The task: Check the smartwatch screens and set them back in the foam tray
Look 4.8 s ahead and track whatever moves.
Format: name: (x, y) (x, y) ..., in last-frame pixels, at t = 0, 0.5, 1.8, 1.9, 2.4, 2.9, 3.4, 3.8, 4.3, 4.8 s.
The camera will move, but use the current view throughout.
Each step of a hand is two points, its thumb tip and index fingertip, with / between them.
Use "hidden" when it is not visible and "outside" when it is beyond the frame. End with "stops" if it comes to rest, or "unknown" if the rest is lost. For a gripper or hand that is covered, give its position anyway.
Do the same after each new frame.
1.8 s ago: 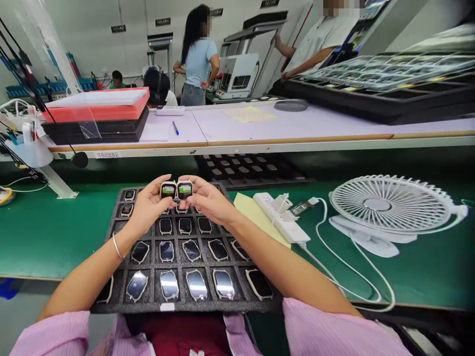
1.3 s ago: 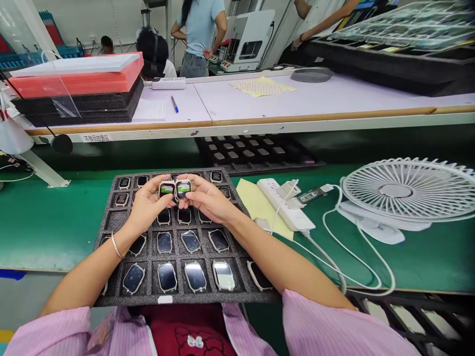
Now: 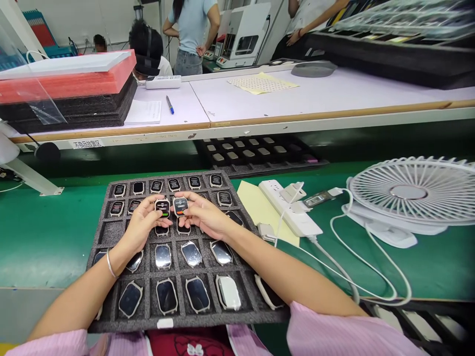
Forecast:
silver square smartwatch: (163, 208) (163, 208) (167, 211) (167, 214) (140, 213) (111, 232) stops
silver square smartwatch: (180, 206) (180, 206) (184, 209) (183, 212) (165, 215) (134, 229) stops
silver square smartwatch: (162, 229) (162, 229) (162, 229) (162, 229) (162, 229) (162, 228) (162, 227) (161, 213) (155, 216) (154, 216)
silver square smartwatch: (183, 227) (183, 227) (183, 227) (183, 227) (183, 227) (183, 227) (180, 229) (182, 216) (167, 222) (169, 218)
left hand: (166, 211)/(163, 198) (166, 213)/(162, 192) (167, 211)/(167, 200) (169, 211)/(168, 205) (146, 225)/(144, 204) (115, 237)/(112, 214) (166, 227)/(159, 223) (167, 208)/(164, 201) (164, 220)/(162, 206) (164, 219)/(161, 205)
right hand: (183, 213)/(176, 197) (182, 217)/(176, 198) (178, 209)/(177, 201) (176, 210)/(177, 205) (164, 232)/(157, 207) (128, 241)/(129, 218) (179, 232)/(182, 222) (173, 206)/(177, 205) (172, 225)/(165, 213) (175, 221)/(166, 210)

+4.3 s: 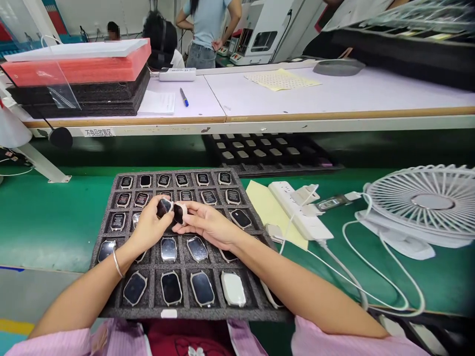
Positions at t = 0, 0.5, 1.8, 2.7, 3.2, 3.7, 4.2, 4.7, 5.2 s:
silver square smartwatch: (177, 213) (180, 208) (181, 209) (182, 210) (182, 209) (183, 210) (191, 203) stops
left hand: (172, 213)/(170, 199) (172, 212)/(169, 198) (174, 213)/(171, 198) (174, 213)/(171, 198) (176, 213)/(171, 198) (176, 212)/(172, 199) (172, 198)/(172, 194) (170, 199)/(170, 192) (176, 211)/(173, 199)
right hand: (182, 217)/(174, 205) (185, 213)/(174, 202) (185, 215)/(174, 205) (186, 216)/(174, 204) (186, 216)/(175, 204) (187, 216)/(176, 205) (192, 200)/(186, 195) (189, 209)/(184, 197) (187, 209)/(184, 199)

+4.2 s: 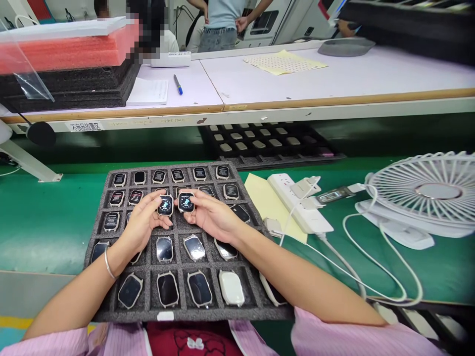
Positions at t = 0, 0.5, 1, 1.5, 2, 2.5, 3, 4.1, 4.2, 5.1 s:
silver square smartwatch: (186, 202) (186, 204) (186, 206) (184, 207) (186, 208) (187, 208) (185, 207) (192, 257) outside (187, 203)
left hand: (166, 197)/(166, 192) (164, 198)/(164, 190) (170, 210)/(167, 198) (171, 210)/(165, 200) (168, 202)/(168, 202) (170, 212)/(169, 203) (170, 210)/(168, 202) unknown
right hand: (187, 198)/(181, 192) (184, 208)/(179, 195) (182, 208)/(179, 197) (182, 213)/(178, 198) (183, 201)/(180, 200) (180, 209)/(180, 200) (182, 212)/(179, 200) (197, 280)/(176, 226) unknown

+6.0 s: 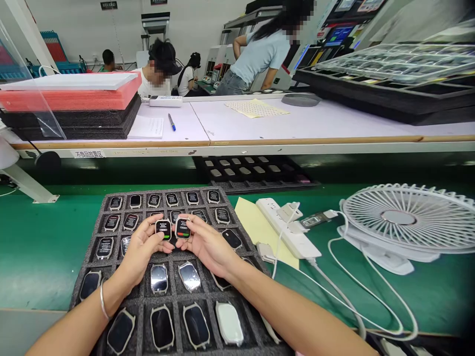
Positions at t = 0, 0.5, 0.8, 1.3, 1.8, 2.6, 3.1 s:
right hand: (185, 220)/(180, 217) (184, 239)/(178, 217) (183, 241)/(177, 217) (181, 241)/(175, 218) (180, 240)/(176, 217) (178, 232)/(178, 221) (180, 240)/(178, 220)

